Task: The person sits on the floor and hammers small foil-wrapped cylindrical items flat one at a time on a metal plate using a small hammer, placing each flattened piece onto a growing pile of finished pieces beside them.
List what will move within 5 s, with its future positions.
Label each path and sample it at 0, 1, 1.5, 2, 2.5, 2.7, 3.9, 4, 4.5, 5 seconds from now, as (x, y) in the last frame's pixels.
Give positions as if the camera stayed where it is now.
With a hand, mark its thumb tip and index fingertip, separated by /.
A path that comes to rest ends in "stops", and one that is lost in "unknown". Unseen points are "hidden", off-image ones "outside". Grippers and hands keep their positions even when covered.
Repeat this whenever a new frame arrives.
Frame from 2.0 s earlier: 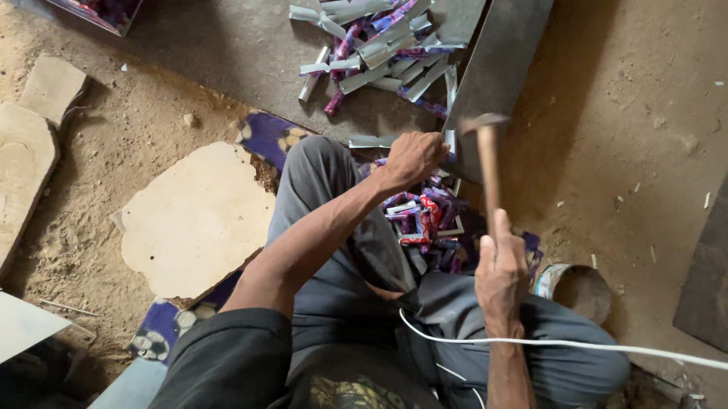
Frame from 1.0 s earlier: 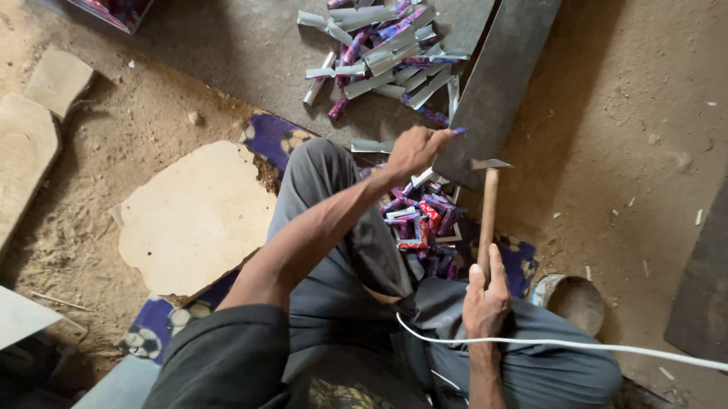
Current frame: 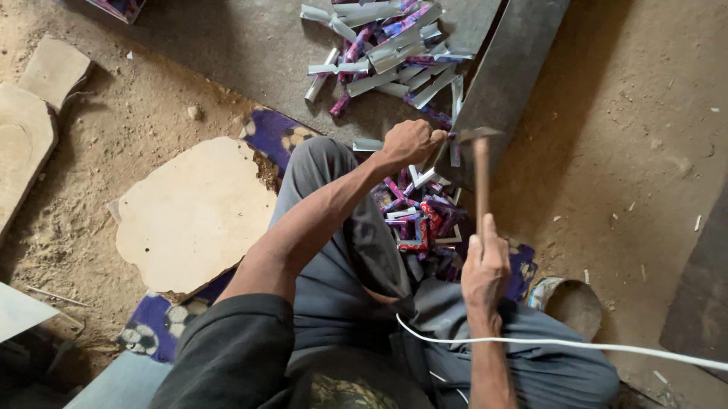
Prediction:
small wooden-handled hammer: (482, 191) (491, 197) (497, 198) (485, 196) (475, 197) (488, 195) (477, 201) (473, 202) stops
purple and silver foil strip: (374, 145) (400, 136) (443, 152) (448, 155) (446, 156) (448, 154) (437, 149) (439, 159) (436, 261) (455, 258)
left hand: (445, 133)/(421, 148) (395, 151)/(387, 132) (433, 157)/(430, 154) (434, 162)/(426, 160) (434, 164)/(428, 162) (435, 162)/(424, 163) (428, 159)/(427, 173) (425, 165)/(424, 170) (418, 259)/(425, 247) (439, 284)/(454, 263)
right hand: (476, 239)/(492, 218) (476, 245)/(496, 222) (480, 244)/(502, 223) (470, 249)/(488, 225) (468, 249)/(484, 225) (475, 246)/(493, 225) (466, 243)/(474, 226) (466, 234)/(473, 217) (419, 266)/(424, 252) (449, 273)/(436, 258)

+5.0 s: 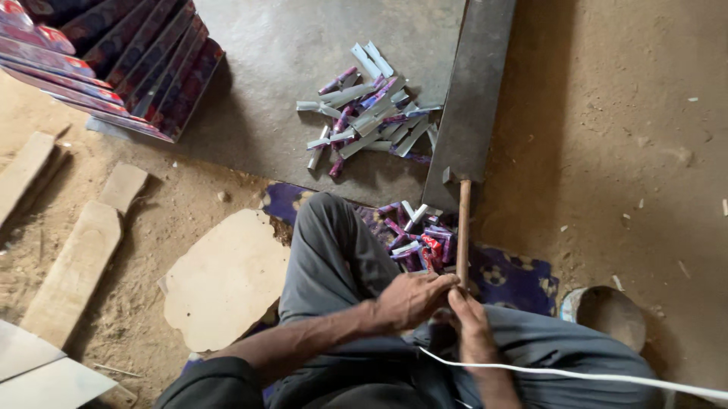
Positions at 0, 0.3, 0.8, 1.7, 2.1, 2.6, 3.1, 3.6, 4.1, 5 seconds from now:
small wooden-handled hammer: (463, 227) (463, 227) (463, 227) (487, 216) (489, 216) (486, 227) (474, 216) (463, 216) (487, 223) (487, 234)
purple and silver foil strip: (453, 276) (462, 271) (448, 218) (445, 188) (440, 189) (436, 196) (435, 197) (442, 195) (442, 194) (440, 183)
left hand: (448, 307)/(456, 284) (452, 285)/(454, 252) (444, 226)/(458, 213) (435, 193)/(443, 197) (435, 198)/(436, 195) (423, 195)/(430, 199) (424, 196)/(420, 200) (441, 197)/(430, 202) (439, 197)/(429, 201) (433, 170)/(419, 190)
right hand: (454, 294)/(441, 284) (465, 263)/(468, 255) (478, 252)/(491, 236) (503, 277)/(514, 249) (497, 278)/(511, 252) (491, 287)/(503, 262) (480, 273)/(492, 249) (484, 268)/(493, 244) (492, 286)/(504, 261) (491, 297)/(505, 276)

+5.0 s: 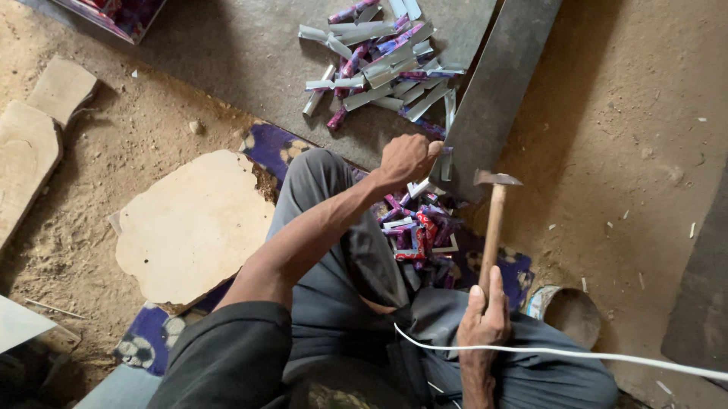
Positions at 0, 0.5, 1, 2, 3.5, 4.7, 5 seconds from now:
small wooden-handled hammer: (494, 229) (489, 218) (482, 202) (481, 198) (474, 208) stops
silver foil strip: hidden hidden hidden hidden (391, 103) (436, 166) (438, 166)
pile of straight silver and purple strips: (382, 65) (382, 65) (382, 65) (384, 67) (355, 59) stops
left hand: (443, 142)/(421, 160) (446, 147)/(423, 160) (435, 147)/(413, 167) (425, 120)/(424, 90) (375, 117)/(368, 116) (419, 176)/(414, 176) (419, 176)/(414, 175)
right hand: (476, 288)/(495, 270) (473, 273)/(491, 253) (470, 253)/(485, 233) (476, 248)/(491, 227) (468, 251)/(481, 244) (472, 260)/(479, 261) (473, 257)/(477, 263)

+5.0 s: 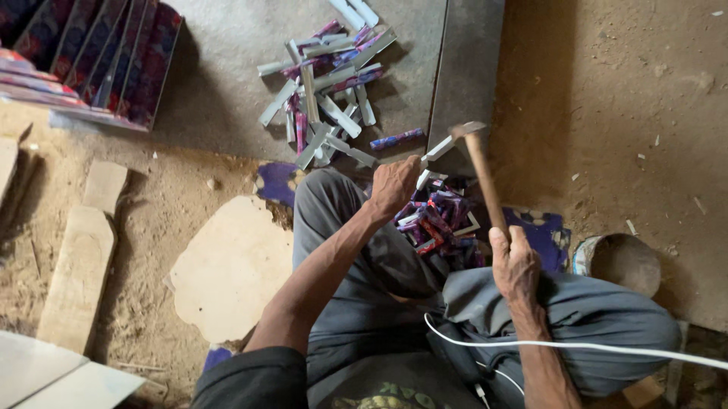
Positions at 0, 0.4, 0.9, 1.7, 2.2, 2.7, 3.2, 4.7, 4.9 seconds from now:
silver foil strip: (433, 153) (430, 153) (429, 155) (437, 167) (461, 221) (482, 224) (442, 155) (440, 144) (441, 146)
left hand: (418, 168)/(413, 169) (422, 169)/(422, 177) (422, 167)/(421, 178) (417, 173)/(410, 169) (452, 231)/(453, 210) (470, 244)/(468, 200) (436, 154)/(443, 165) (434, 150)/(434, 150) (430, 151)/(430, 156)
right hand: (493, 231)/(501, 235) (502, 229)/(506, 236) (491, 233)/(496, 238) (474, 214)/(481, 215) (453, 231)/(452, 215) (476, 226)/(478, 209) (478, 211)/(491, 198) (503, 245)/(513, 219) (499, 244)/(509, 219)

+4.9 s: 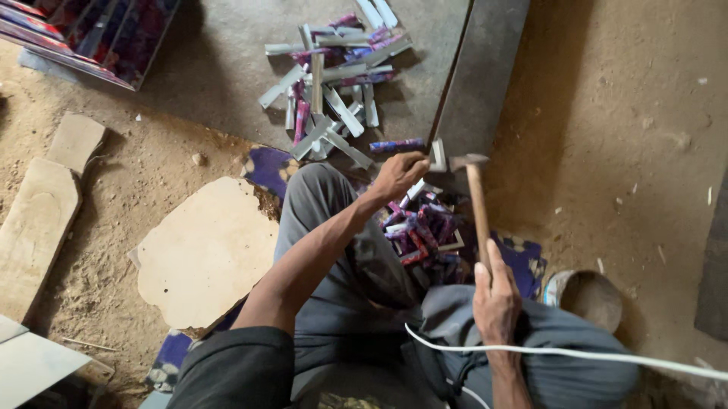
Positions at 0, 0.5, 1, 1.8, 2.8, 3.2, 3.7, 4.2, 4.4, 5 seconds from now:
small wooden-handled hammer: (479, 212) (472, 202) (473, 196) (475, 227) (480, 198) (485, 185) (479, 204) (476, 202) (476, 202) (469, 210)
purple and silver foil strip: (349, 151) (349, 151) (349, 151) (349, 151) (349, 151) (349, 151) (350, 151) (406, 131) (437, 147) (417, 156)
left hand: (427, 164)/(426, 167) (420, 163)/(423, 168) (437, 167)/(425, 172) (428, 176)/(421, 170) (430, 152)/(417, 170) (429, 149)/(418, 171) (365, 158)/(361, 153) (402, 148)/(393, 139) (421, 154)/(435, 138) (394, 164)/(401, 164)
right hand: (480, 266)/(494, 243) (471, 254)/(484, 231) (480, 252)/(492, 225) (474, 278)/(486, 254) (477, 252)/(491, 230) (478, 241)/(491, 219) (477, 255)/(489, 232) (473, 250)/(485, 227) (473, 250)/(486, 227) (460, 252)/(478, 231)

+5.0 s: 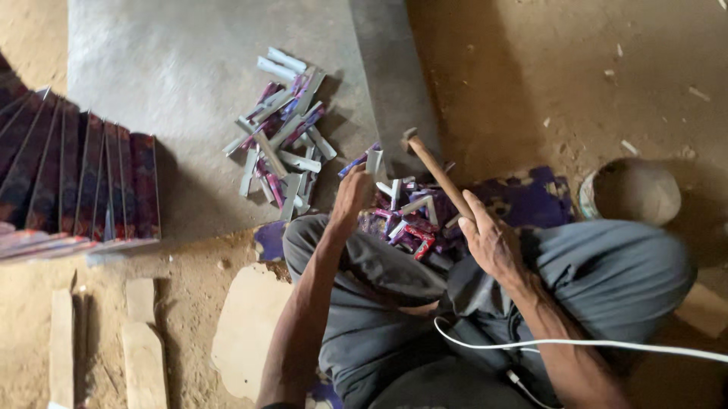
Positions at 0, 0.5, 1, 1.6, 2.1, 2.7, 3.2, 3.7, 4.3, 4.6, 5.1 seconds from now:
small wooden-handled hammer: (444, 181) (450, 167) (424, 179) (435, 167) (445, 159) (423, 178) (428, 182) stops
purple and silver foil strip: (373, 162) (386, 160) (387, 160) (393, 154) (389, 152) (387, 155) (406, 187) (448, 233) (450, 254) (449, 244) (439, 222)
left hand: (366, 177)/(375, 173) (378, 172)/(375, 176) (390, 166)/(386, 170) (392, 165)/(387, 171) (388, 163)/(391, 182) (387, 162)/(391, 181) (397, 208)/(399, 220) (433, 245)/(436, 263) (444, 259)/(433, 246) (449, 252)/(445, 231) (447, 231)/(458, 234)
right hand: (463, 221)/(469, 192) (473, 216)/(477, 188) (461, 227)/(458, 197) (467, 218)/(465, 189) (472, 212)/(476, 184) (461, 221)/(457, 194) (453, 208)/(460, 184) (461, 225)/(453, 219) (439, 260)/(440, 246) (456, 258)/(444, 240) (454, 223)/(452, 201)

